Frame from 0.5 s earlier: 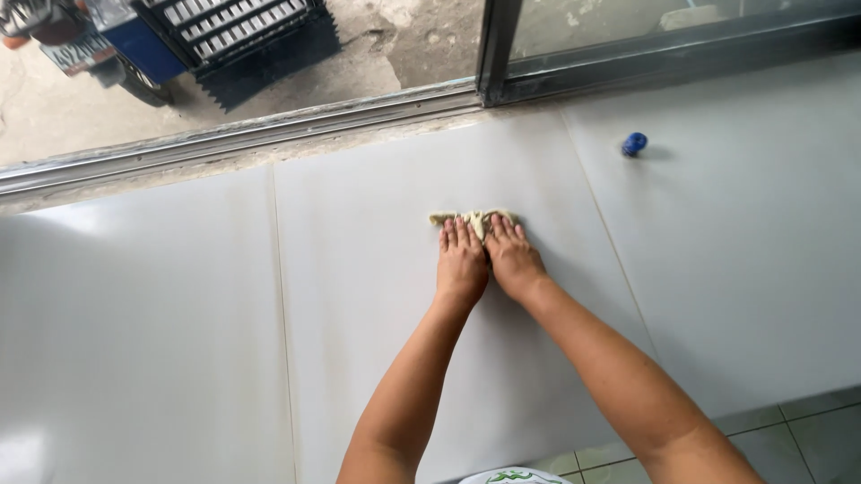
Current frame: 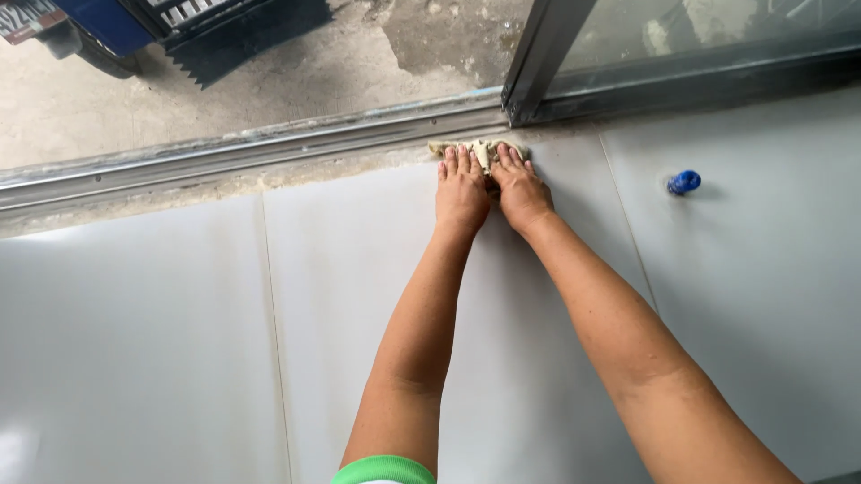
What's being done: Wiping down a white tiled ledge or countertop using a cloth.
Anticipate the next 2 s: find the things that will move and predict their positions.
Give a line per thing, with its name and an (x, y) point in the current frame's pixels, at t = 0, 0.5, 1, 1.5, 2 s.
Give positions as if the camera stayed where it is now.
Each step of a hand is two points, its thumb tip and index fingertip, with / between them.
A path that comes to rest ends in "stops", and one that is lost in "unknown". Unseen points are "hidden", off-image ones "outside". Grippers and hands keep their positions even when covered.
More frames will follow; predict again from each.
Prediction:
pale yellow cloth: (480, 156) (490, 245) (555, 425) (564, 437) (557, 298)
left hand: (483, 185)/(469, 155) (492, 286)/(481, 254) (551, 480)/(541, 434) outside/(553, 439) (561, 337)/(549, 295)
right hand: (507, 181)/(489, 160) (522, 283)/(503, 264) (593, 474)/(571, 447) (597, 482)/(575, 446) (581, 331)/(565, 301)

